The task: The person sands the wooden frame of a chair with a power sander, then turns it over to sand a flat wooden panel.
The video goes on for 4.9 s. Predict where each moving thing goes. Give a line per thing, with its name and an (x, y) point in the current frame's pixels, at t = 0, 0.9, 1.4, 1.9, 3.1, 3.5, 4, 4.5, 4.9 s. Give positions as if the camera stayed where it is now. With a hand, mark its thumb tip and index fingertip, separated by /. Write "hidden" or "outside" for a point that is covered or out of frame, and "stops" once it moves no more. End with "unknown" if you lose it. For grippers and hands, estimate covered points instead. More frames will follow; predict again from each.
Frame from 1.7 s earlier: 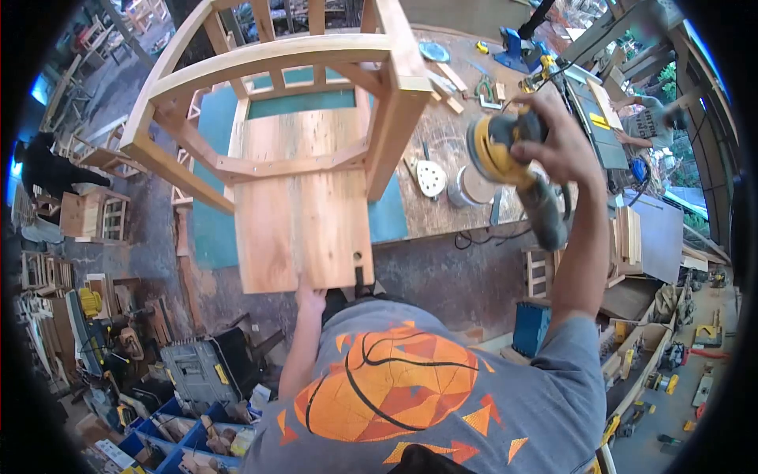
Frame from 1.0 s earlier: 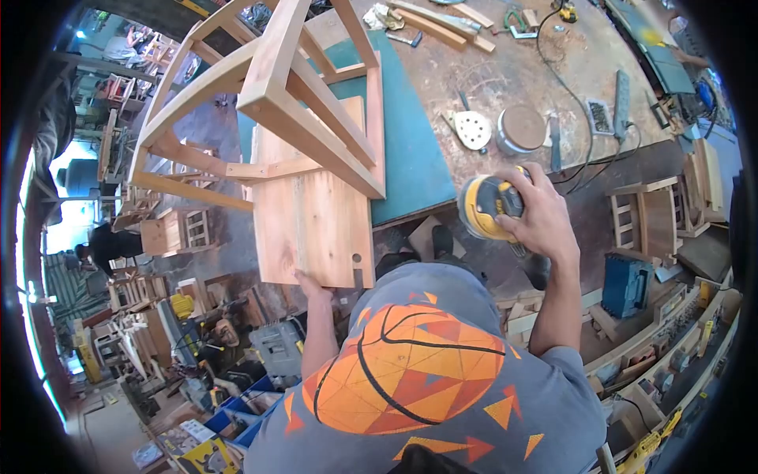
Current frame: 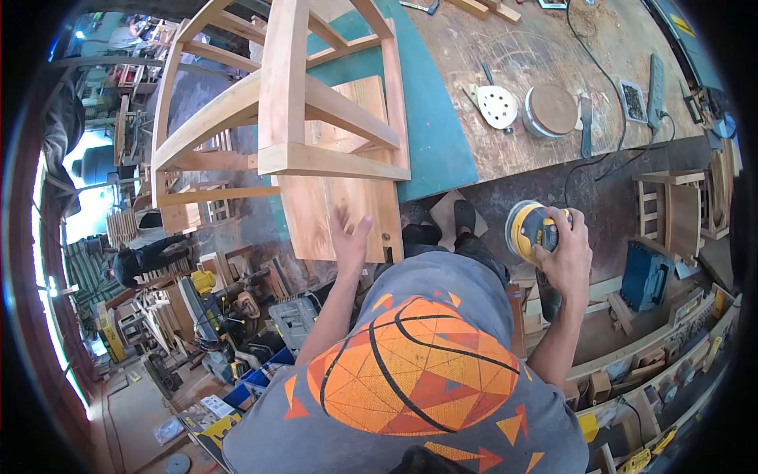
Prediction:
wooden chair with flat panel: (296, 136) (313, 127) (273, 136) (244, 129) (244, 121) stops
yellow and black power sander: (535, 233) (537, 242) (532, 232) (574, 235) (128, 214) (163, 177) (178, 138) (185, 130) (181, 119)
left hand: (368, 217)/(337, 207) (381, 160)/(374, 159) (247, 163)/(237, 158) (172, 174)/(171, 166) (222, 315)/(229, 274) (167, 200)/(145, 165) (191, 148)/(172, 107) (191, 136)/(174, 98) (189, 127)/(175, 94)
right hand: (541, 251)/(551, 214) (540, 262)/(552, 228) (538, 251)/(545, 213) (580, 254)/(595, 211) (136, 219)/(75, 178) (141, 191)/(129, 165) (161, 130)/(160, 50) (325, 227)/(317, 127) (335, 224)/(331, 127)

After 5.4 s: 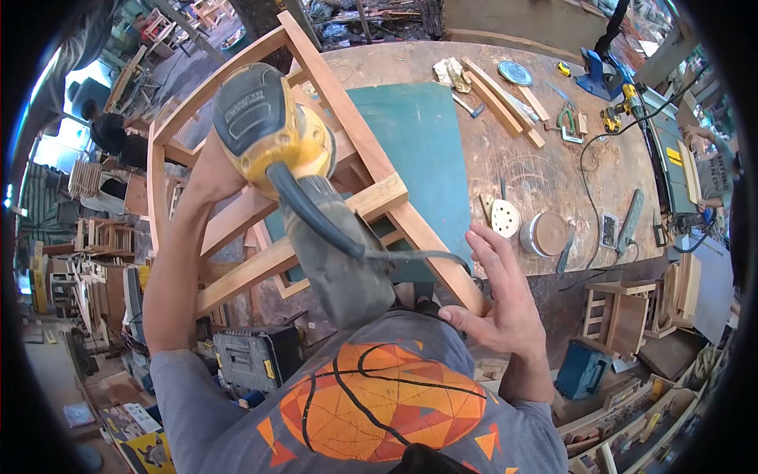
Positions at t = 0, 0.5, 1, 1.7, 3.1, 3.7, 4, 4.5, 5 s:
left hand: (282, 160)/(281, 104) (288, 161)/(288, 101) (289, 152)/(287, 96) (292, 153)/(293, 108) (295, 148)/(292, 101) (297, 164)/(296, 111) (288, 165)/(287, 111) (297, 167)/(298, 104) (289, 168)/(288, 110)

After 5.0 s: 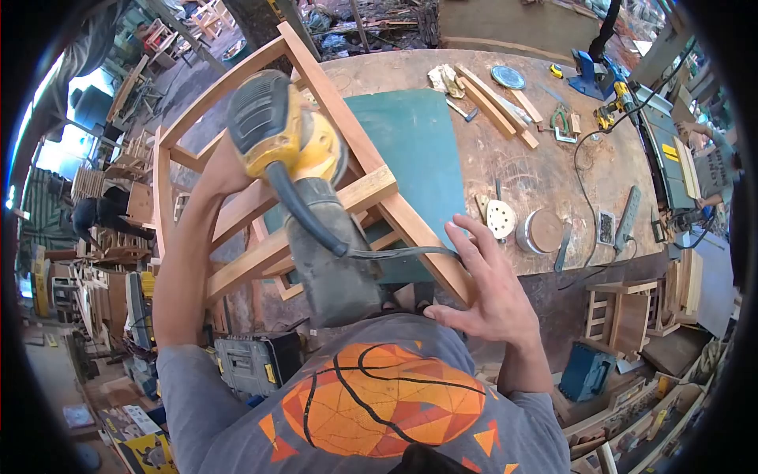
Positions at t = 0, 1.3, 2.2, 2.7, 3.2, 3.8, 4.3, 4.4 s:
wooden chair with flat panel: (353, 175) (353, 175) (353, 175) (353, 175) (353, 175) (312, 200) (351, 196) (355, 193)
yellow and black power sander: (287, 145) (250, 174) (289, 159) (301, 196) (206, 277) (583, 189) (566, 301) (563, 306)
left hand: (288, 162)/(288, 110) (258, 201)/(242, 153) (289, 299)/(258, 270) (326, 300)/(306, 284) (347, 290)/(322, 265) (337, 110)/(311, 114) (378, 112)/(338, 131) (378, 117)/(346, 132)
right hand: (435, 311)/(451, 225) (297, 300)/(254, 152) (251, 152)/(238, 70) (306, 183)/(249, 136) (198, 260)/(161, 250) (611, 207)/(596, 135) (573, 315)/(587, 280) (567, 319)/(583, 286)

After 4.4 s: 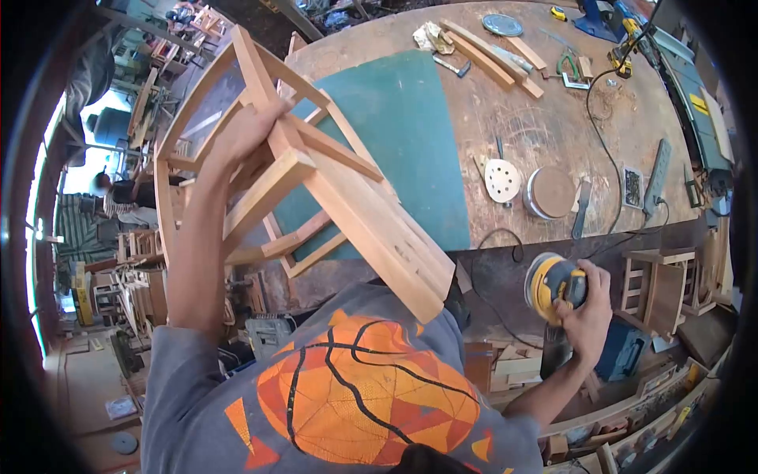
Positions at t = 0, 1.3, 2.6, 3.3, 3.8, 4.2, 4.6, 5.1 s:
wooden chair with flat panel: (290, 175) (301, 153) (269, 198) (247, 173) (226, 169) (168, 249) stops
yellow and black power sander: (557, 289) (619, 373) (520, 253) (514, 276) (426, 80) (333, 110) (194, 226) (165, 272)
left hand: (291, 99)/(283, 117) (134, 132)/(161, 116) (289, 94)/(273, 97) (300, 219)/(307, 160) (314, 231)/(293, 156) (145, 112)/(169, 9) (81, 251)/(163, 187) (118, 325)/(135, 219)
right hand: (563, 306)/(583, 264) (620, 398)/(672, 365) (534, 269)/(543, 220) (519, 346)/(624, 172) (432, 66)/outside (318, 84)/(285, 30) (222, 190)/(211, 152) (187, 246)/(181, 228)

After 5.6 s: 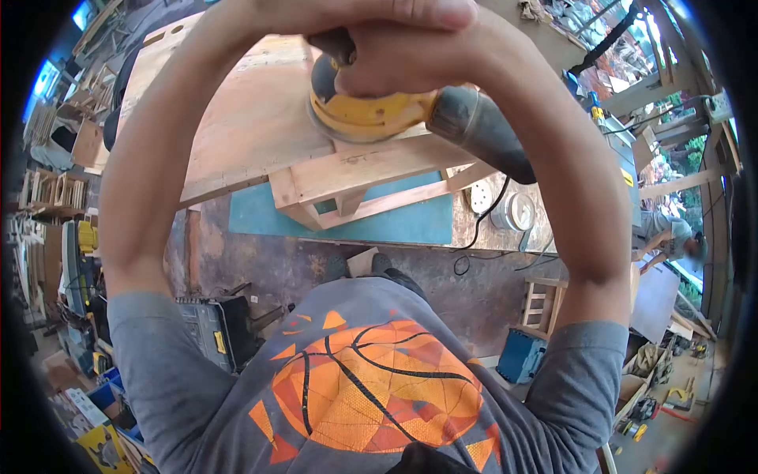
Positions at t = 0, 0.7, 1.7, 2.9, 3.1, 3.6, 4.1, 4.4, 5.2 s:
wooden chair with flat panel: (302, 130) (302, 130) (305, 122) (266, 129) (255, 132) (257, 131) (254, 131) (256, 130) (237, 138)
yellow and black power sander: (367, 101) (372, 110) (358, 160) (303, 171) (275, 187) (281, 200) (265, 182) (273, 174) (243, 202)
left hand: (485, 28)/outside outside (160, 80)/(141, 57) (183, 95)/(148, 56) (170, 94)/(139, 59) (156, 99)/(127, 72) (157, 99)/(130, 70) (157, 99)/(128, 72) (153, 111)/(124, 73)
right hand: (366, 52)/(372, 56) (373, 78)/(358, 74) (400, 167)/(334, 107) (358, 183)/(282, 141) (326, 192)/(248, 163) (333, 211)/(249, 177) (320, 183)/(242, 149) (317, 172)/(245, 139) (289, 202)/(211, 180)

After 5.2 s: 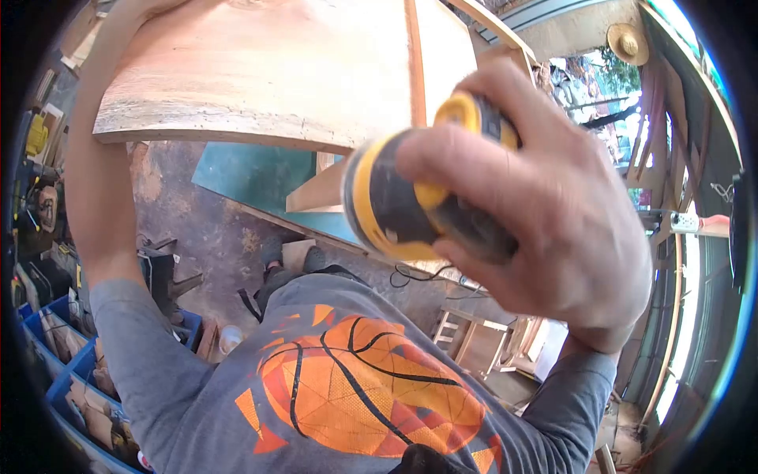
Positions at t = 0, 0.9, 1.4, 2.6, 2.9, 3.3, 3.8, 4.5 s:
yellow and black power sander: (420, 196) (442, 186) (456, 165) (462, 150) (435, 164) (449, 177) (480, 233) (470, 202)
right hand: (458, 216)/(420, 153) (486, 206)/(445, 132) (480, 194)/(453, 127) (504, 101)/(493, 67) (442, 130)/(412, 53) (442, 134)/(404, 54) (481, 217)/(469, 163) (472, 193)/(450, 103)

